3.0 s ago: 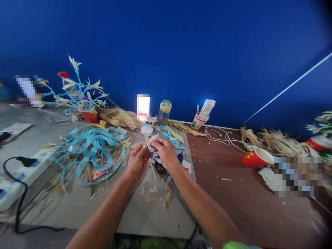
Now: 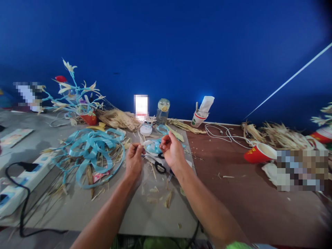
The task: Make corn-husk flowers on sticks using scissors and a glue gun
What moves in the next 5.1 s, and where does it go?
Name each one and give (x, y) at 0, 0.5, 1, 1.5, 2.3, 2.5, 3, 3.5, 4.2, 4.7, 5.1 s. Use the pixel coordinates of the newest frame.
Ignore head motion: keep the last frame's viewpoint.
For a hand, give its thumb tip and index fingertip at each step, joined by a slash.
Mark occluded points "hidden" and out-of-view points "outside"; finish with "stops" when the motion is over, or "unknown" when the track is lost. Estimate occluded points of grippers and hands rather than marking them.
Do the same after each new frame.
pale corn-husk flower: (144, 143) (144, 143) (148, 143) (148, 143) (149, 142) (150, 142) (138, 140) (130, 137) (135, 138) (142, 139) (143, 140)
left hand: (142, 145)/(142, 148) (144, 146)/(144, 147) (148, 148)/(145, 147) (149, 149)/(145, 148) (149, 148)/(149, 146) (149, 148)/(148, 144) (141, 144)/(138, 143) (134, 141)/(132, 144) (138, 142)/(135, 145) (144, 145)/(143, 145) (145, 146)/(145, 147)
right hand: (170, 129)/(165, 139) (148, 146)/(148, 147) (148, 146)/(148, 147) (150, 146)/(150, 150) (151, 146)/(150, 150) (149, 146)/(148, 150) (154, 146)/(150, 144) (156, 152)/(153, 154) (154, 153)/(153, 155) (151, 141)/(151, 143) (150, 141)/(151, 143)

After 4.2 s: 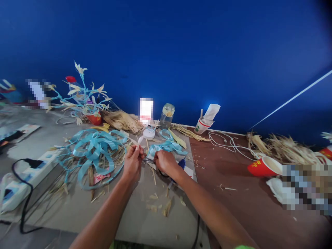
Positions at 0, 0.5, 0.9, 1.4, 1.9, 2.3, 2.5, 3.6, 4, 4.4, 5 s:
pale corn-husk flower: (139, 142) (146, 144) (147, 145) (151, 148) (153, 151) (153, 152) (154, 152) (156, 148) (154, 148) stops
left hand: (142, 147)/(138, 149) (147, 150)/(146, 149) (148, 151)/(148, 152) (152, 156)/(152, 155) (153, 158)/(155, 159) (153, 159)/(155, 160) (153, 159)/(153, 159) (154, 154)/(153, 155) (155, 153)/(154, 155) (155, 153)/(153, 152) (154, 153)/(152, 153)
right hand: (156, 158)/(155, 160) (154, 146)/(154, 148) (153, 146)/(154, 148) (156, 149)/(157, 148) (157, 153)/(157, 153) (157, 153)/(157, 153) (157, 153)/(156, 151) (156, 150)/(158, 155) (156, 151)/(158, 155) (156, 149)/(158, 153) (158, 148)/(160, 153)

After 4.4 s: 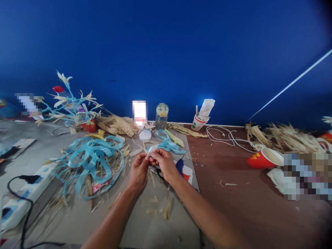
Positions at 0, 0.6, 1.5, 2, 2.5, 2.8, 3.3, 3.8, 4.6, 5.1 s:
pale corn-husk flower: (150, 152) (148, 151) (153, 155) (154, 156) (145, 149) (143, 148) (141, 148) (131, 144) (137, 152) (138, 153)
black-handled scissors: (158, 172) (158, 172) (158, 172) (158, 172) (158, 172) (156, 169) (156, 170) (163, 173) stops
left hand: (150, 157)/(149, 156) (149, 157)/(148, 157) (152, 161)/(151, 160) (152, 163)/(151, 162) (145, 157)/(144, 156) (142, 156)/(142, 154) (141, 156)/(139, 153) (131, 153)/(131, 151) (137, 156)/(135, 155) (138, 157)/(136, 156)
right hand: (151, 153)/(153, 157) (153, 152)/(155, 156) (154, 155)/(154, 158) (157, 154)/(157, 157) (160, 155)/(158, 158) (163, 172)/(160, 168) (163, 171)/(160, 168) (164, 176)/(160, 175) (179, 183)/(163, 183) (174, 180)/(163, 179)

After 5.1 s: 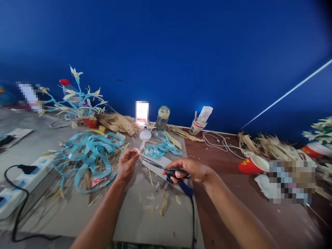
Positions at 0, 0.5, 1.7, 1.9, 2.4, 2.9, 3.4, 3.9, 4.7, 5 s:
pale corn-husk flower: (140, 150) (141, 149) (141, 150) (141, 150) (139, 148) (140, 147) (143, 147) (148, 150) (149, 152) (150, 152)
black-handled scissors: (166, 170) (167, 169) (167, 168) (167, 168) (168, 175) (153, 165) (149, 171) stops
left hand: (139, 154)/(138, 153) (140, 154)/(137, 153) (140, 155)/(137, 154) (140, 155)/(137, 154) (138, 153)/(136, 152) (140, 153)/(137, 152) (141, 154)/(139, 153) (145, 157)/(144, 156) (148, 158)/(145, 155) (148, 159)/(146, 152)
right hand: (175, 176)/(162, 176) (176, 175)/(163, 174) (175, 174)/(165, 173) (175, 175)/(165, 173) (171, 185)/(166, 177) (156, 169)/(158, 163) (151, 172)/(152, 165) (150, 151)/(147, 152) (154, 150)/(152, 153) (153, 150)/(151, 153)

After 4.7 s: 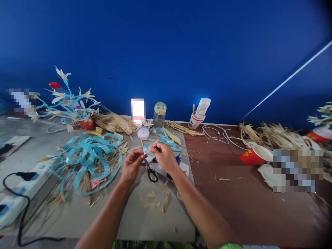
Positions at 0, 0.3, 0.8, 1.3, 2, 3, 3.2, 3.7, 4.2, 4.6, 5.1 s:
pale corn-husk flower: (146, 150) (147, 150) (148, 152) (149, 154) (146, 156) (142, 148) (136, 147) stops
blue hot glue gun: (176, 165) (176, 165) (176, 165) (176, 165) (176, 165) (176, 165) (176, 165) (172, 172) (178, 169) (155, 175) (151, 160)
left hand: (145, 156)/(143, 154) (145, 157)/(143, 151) (146, 158)/(146, 154) (148, 159)/(148, 157) (148, 159)/(146, 159) (140, 154)/(138, 153) (136, 152)/(133, 151) (137, 153)/(134, 152) stops
right hand: (150, 148)/(149, 151) (149, 148)/(148, 152) (150, 150)/(148, 154) (151, 153)/(150, 158) (158, 143)/(157, 146) (156, 169)/(154, 170) (157, 171)/(155, 170) (178, 180)/(179, 170) (183, 176)/(181, 173) (164, 166)/(155, 169) (160, 164)/(151, 165)

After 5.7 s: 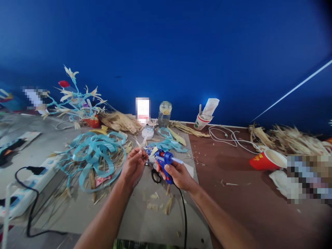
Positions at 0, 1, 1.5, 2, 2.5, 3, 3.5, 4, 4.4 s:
pale corn-husk flower: (142, 145) (141, 145) (141, 145) (142, 145) (141, 145) (141, 146) (144, 147) (147, 148) (148, 148)
blue hot glue gun: (164, 161) (163, 161) (165, 160) (164, 161) (165, 161) (165, 162) (174, 172) (178, 173) (178, 173)
right hand: (165, 166)/(156, 166) (163, 167)/(159, 169) (166, 164)/(158, 165) (166, 165)/(157, 165) (167, 165)/(158, 165) (168, 174)/(164, 163) (180, 169)/(177, 162) (152, 156)/(144, 152) (152, 158)/(145, 151)

